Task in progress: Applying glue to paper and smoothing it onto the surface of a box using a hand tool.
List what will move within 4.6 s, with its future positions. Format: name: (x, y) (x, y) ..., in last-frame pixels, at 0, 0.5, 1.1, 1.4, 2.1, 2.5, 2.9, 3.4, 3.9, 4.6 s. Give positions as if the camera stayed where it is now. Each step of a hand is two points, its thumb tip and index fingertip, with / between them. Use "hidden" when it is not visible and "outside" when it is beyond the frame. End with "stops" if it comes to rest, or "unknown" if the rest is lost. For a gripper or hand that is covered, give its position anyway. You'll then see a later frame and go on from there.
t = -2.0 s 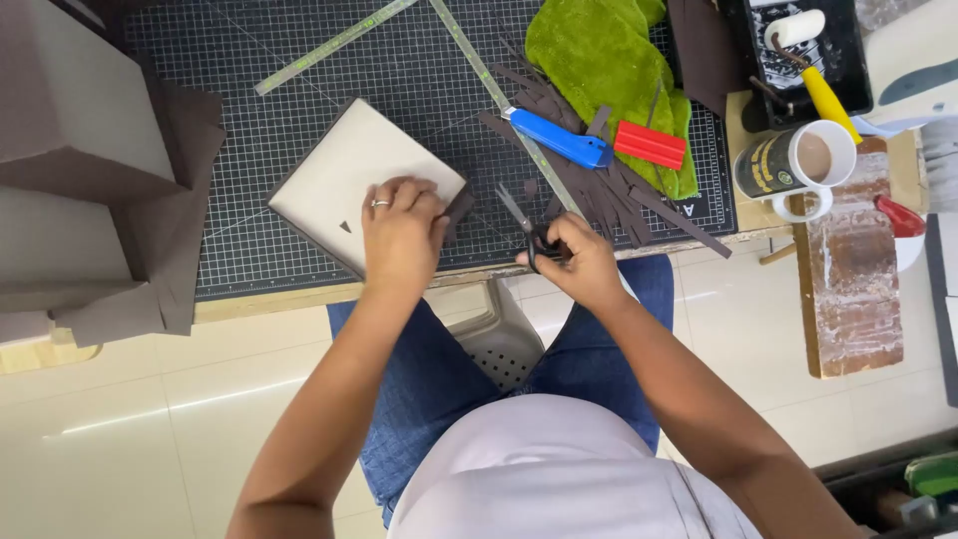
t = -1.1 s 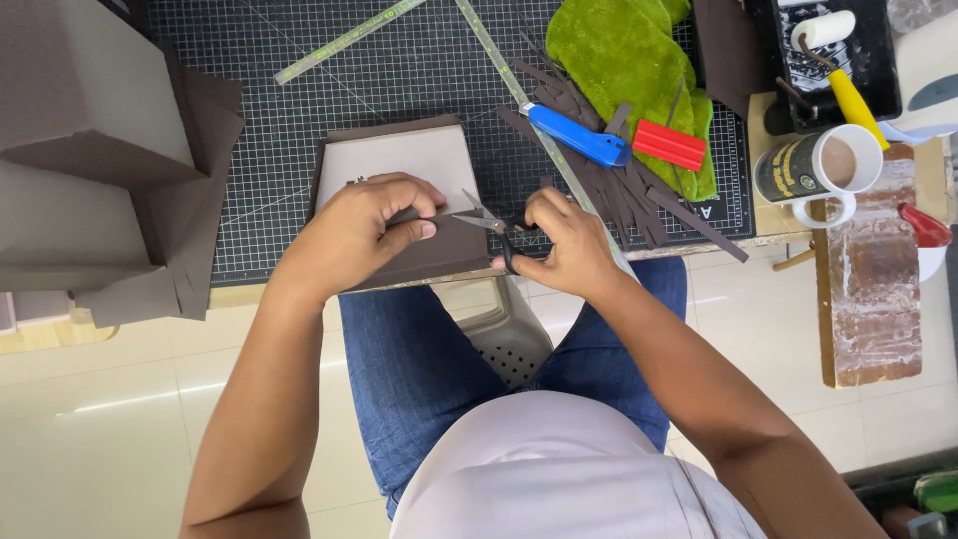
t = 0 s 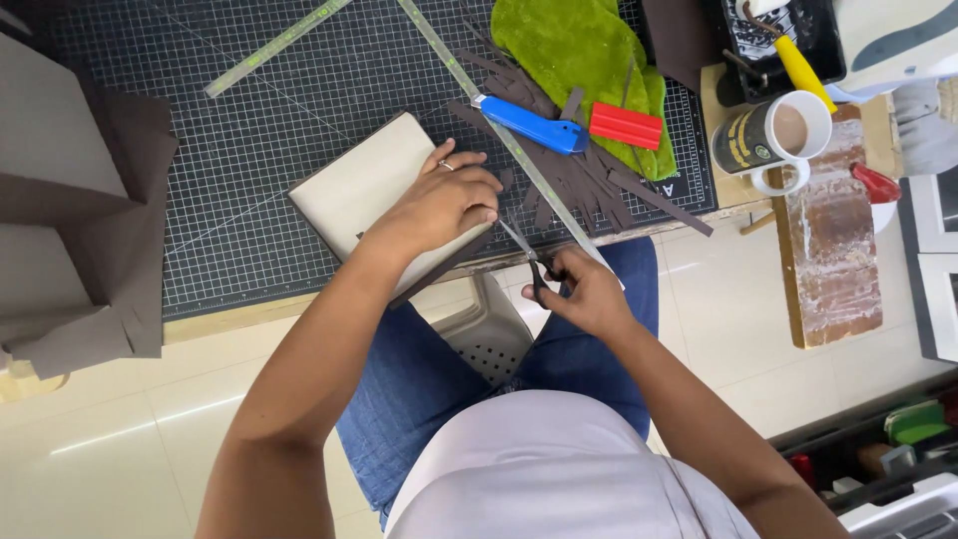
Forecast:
cardboard box with brown paper covering: (386, 207) (386, 206) (385, 206) (384, 205) (385, 208) (385, 207) (389, 209) (386, 208) (391, 214) (404, 228)
black-handled scissors: (531, 256) (525, 256) (521, 253) (522, 255) (509, 260) (508, 258) (507, 243) (502, 223) (511, 227) (495, 190)
left hand: (499, 219)/(494, 215) (493, 218)/(489, 214) (491, 215)/(488, 212) (494, 234)/(489, 214) (488, 220)/(487, 220) (487, 217)/(484, 219) (491, 200)/(491, 203) (481, 186)/(485, 186) (489, 197)/(493, 197) (401, 150)/(409, 112)
right hand: (530, 294)/(556, 281) (524, 291)/(546, 285) (518, 289)/(540, 287) (522, 286)/(543, 285) (504, 291)/(525, 284) (500, 290)/(526, 283) (494, 275)/(529, 261) (494, 257)/(523, 244) (494, 256)/(521, 252) (492, 224)/(530, 223)

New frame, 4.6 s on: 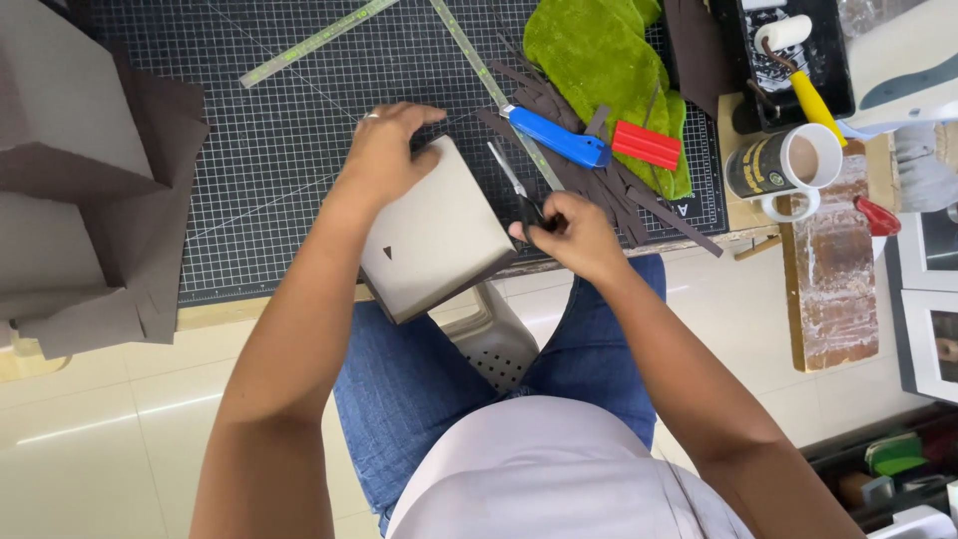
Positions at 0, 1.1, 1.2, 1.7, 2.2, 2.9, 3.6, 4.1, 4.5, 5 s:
cardboard box with brown paper covering: (431, 228) (431, 231) (432, 230) (402, 195) (398, 198) (398, 198) (404, 210) (400, 207) (397, 213) (360, 218)
black-handled scissors: (524, 196) (493, 182) (498, 175) (501, 257) (545, 230) (527, 240) (514, 222) (546, 226) (542, 234) (485, 238)
left hand: (435, 151)/(445, 115) (439, 153)/(444, 131) (430, 156)/(433, 133) (493, 170)/(498, 176) (502, 207)/(493, 191) (494, 183)/(495, 185) (495, 184)/(495, 185) (498, 238)/(480, 217) (494, 222)/(493, 223) (427, 232)/(425, 227)
right hand: (518, 229)/(556, 231) (507, 209)/(516, 215) (511, 206)/(518, 213) (485, 294)/(507, 293) (540, 256)/(559, 262) (527, 267)/(543, 263) (511, 253)/(531, 247) (535, 251)/(554, 257) (536, 258)/(557, 261) (489, 272)/(515, 246)

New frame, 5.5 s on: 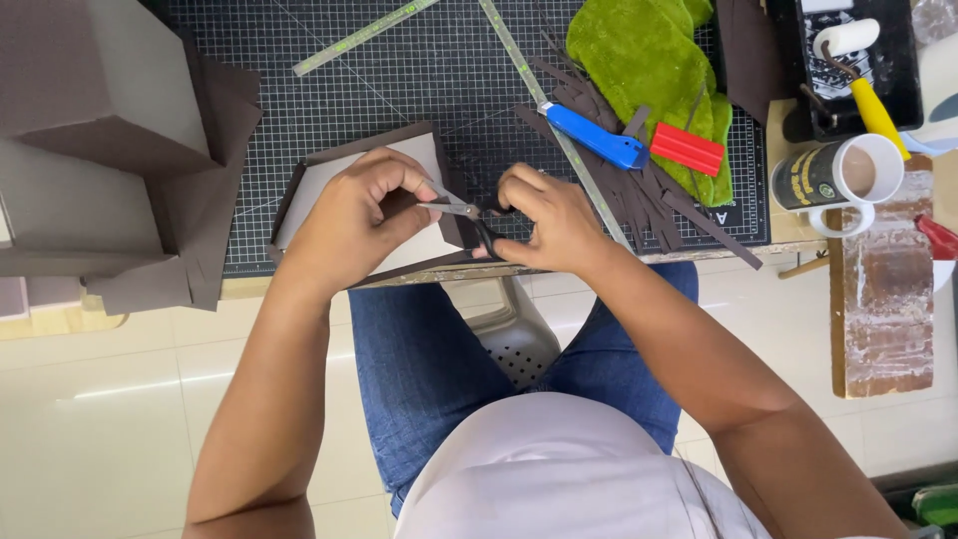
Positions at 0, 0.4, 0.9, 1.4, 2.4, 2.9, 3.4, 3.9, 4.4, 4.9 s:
cardboard box with brown paper covering: (374, 207) (377, 204) (438, 230) (433, 228) (490, 207) (490, 207) (482, 209) (499, 227) (511, 224) (508, 221)
black-handled scissors: (473, 213) (476, 216) (643, 159) stops
thin brown glue brush: (817, 103) (817, 103) (817, 103) (817, 103) (817, 103) (834, 61) (851, 19) outside outside (883, 20)
left hand: (427, 215)/(431, 205) (433, 220)/(434, 211) (488, 222)/(493, 205) (365, 246)/(305, 244) (466, 309)/(452, 285) (495, 158)/(494, 82) (426, 144)/(414, 91) (435, 198)/(425, 182) (432, 170)/(426, 139) (573, 183)/(550, 109)
right hand: (487, 243)/(507, 214) (488, 233)/(508, 223) (647, 194)/(652, 190) (482, 211)/(494, 191) (499, 128)/(491, 91) (790, 100)/(788, 78) outside outside outside/(895, 9) outside/(881, 18)

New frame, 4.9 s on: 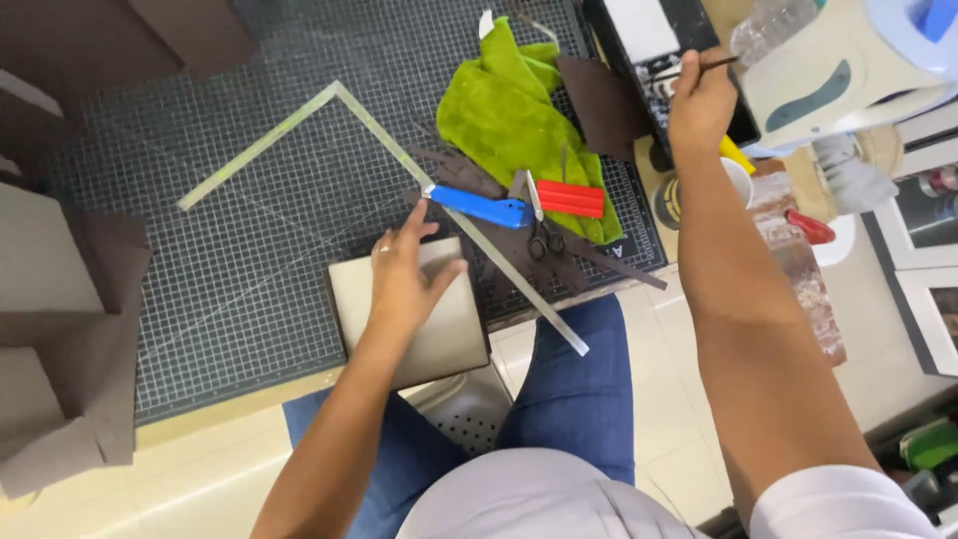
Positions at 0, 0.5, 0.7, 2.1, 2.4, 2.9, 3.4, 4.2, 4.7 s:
thin brown glue brush: (695, 69) (567, 205) (543, 265) (430, 291) (386, 294) (387, 290) (643, 128) (667, 149) (667, 149)
left hand: (463, 262)/(422, 203) (470, 263)/(433, 198) (469, 262)/(432, 198) (354, 294)/(286, 234) (352, 287)/(289, 234) (352, 288)/(293, 234) (347, 285)/(299, 231) (470, 156)/(497, 129) (456, 160)/(442, 114)
right hand: (693, 54)/(693, 67) (599, 200)/(581, 203) (551, 260)/(532, 260) (437, 291)/(422, 292) (387, 293)/(374, 294) (386, 290)/(373, 288) (645, 130)/(644, 130) (582, 190)/(573, 184) (553, 210)/(560, 174)

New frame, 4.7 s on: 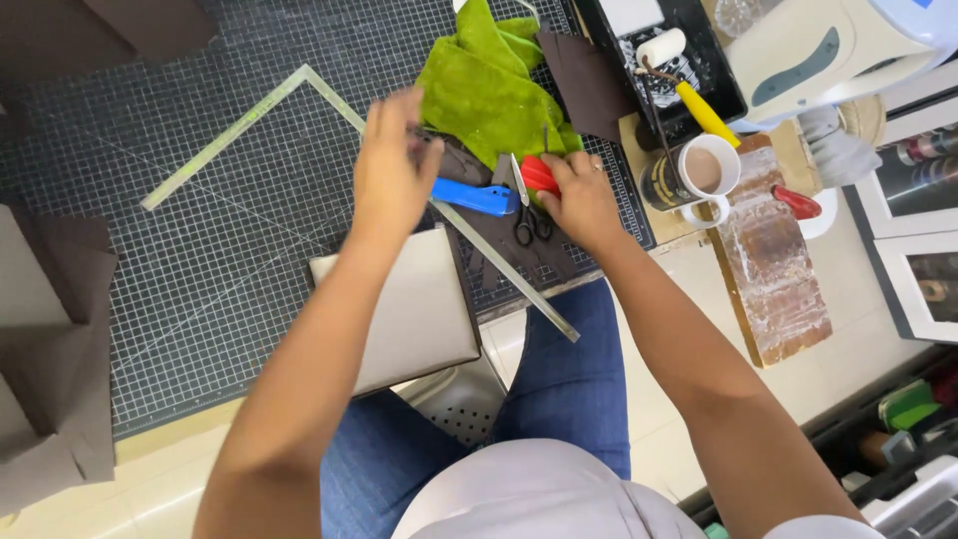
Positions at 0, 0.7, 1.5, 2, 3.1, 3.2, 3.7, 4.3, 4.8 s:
cardboard box with brown paper covering: (398, 308) (394, 307) (390, 313) (394, 313) (395, 309) (395, 309) (396, 308) (358, 318) (351, 319)
red plastic squeegee: (545, 175) (481, 205) (452, 201) (439, 219) (453, 203) (471, 222) (479, 298) (456, 269) (343, 219)
left hand: (436, 143)/(419, 93) (436, 274)/(425, 250) (445, 254)/(444, 215) (438, 267)/(397, 204) (343, 296)/(316, 257) (344, 292)/(317, 257) (339, 293)/(322, 259) (325, 254)/(342, 234) (322, 253)/(314, 243)
right hand: (540, 192)/(546, 154) (478, 211)/(478, 183) (454, 198)/(443, 196) (438, 216)/(436, 212) (448, 196)/(430, 169) (469, 213)/(452, 185) (486, 286)/(472, 262) (446, 277)/(442, 247) (360, 206)/(338, 213)

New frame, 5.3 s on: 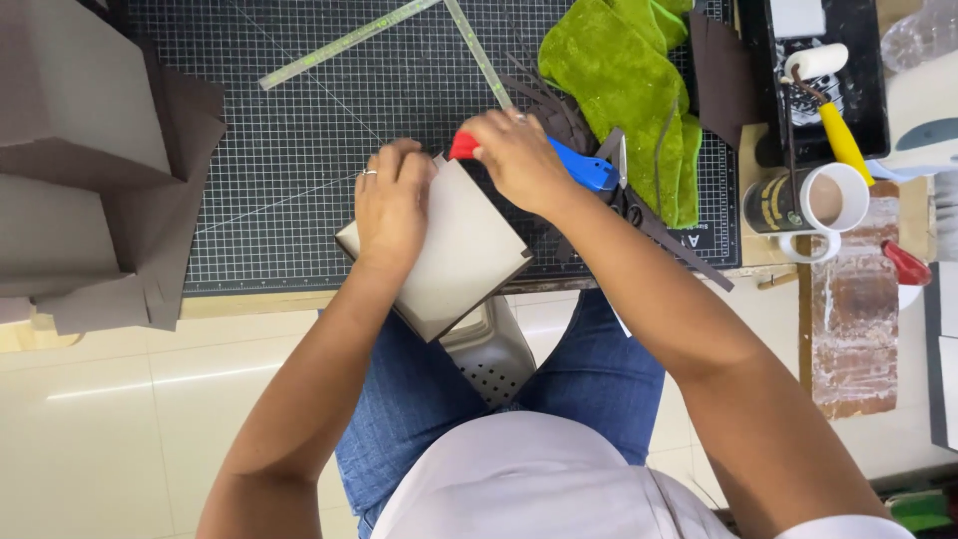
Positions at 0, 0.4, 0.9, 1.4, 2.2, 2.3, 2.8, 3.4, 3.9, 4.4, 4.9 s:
red plastic squeegee: (469, 145) (469, 139) (469, 141) (465, 138) (570, 236) (568, 239) (559, 242) (560, 245) (558, 247) (561, 239) (559, 247)
left hand: (426, 177)/(426, 176) (431, 176)/(447, 161) (430, 178)/(443, 160) (436, 179)/(443, 153) (440, 177)/(448, 179) (448, 181)/(456, 187) stops
right hand: (471, 151)/(459, 130) (472, 149)/(463, 109) (474, 150)/(464, 110) (479, 150)/(456, 106) (562, 247)/(559, 210) (559, 253)/(557, 216) (554, 252)/(547, 218) (552, 256)/(556, 216) (549, 254)/(558, 214) (554, 248)/(562, 208) (555, 254)/(552, 218)

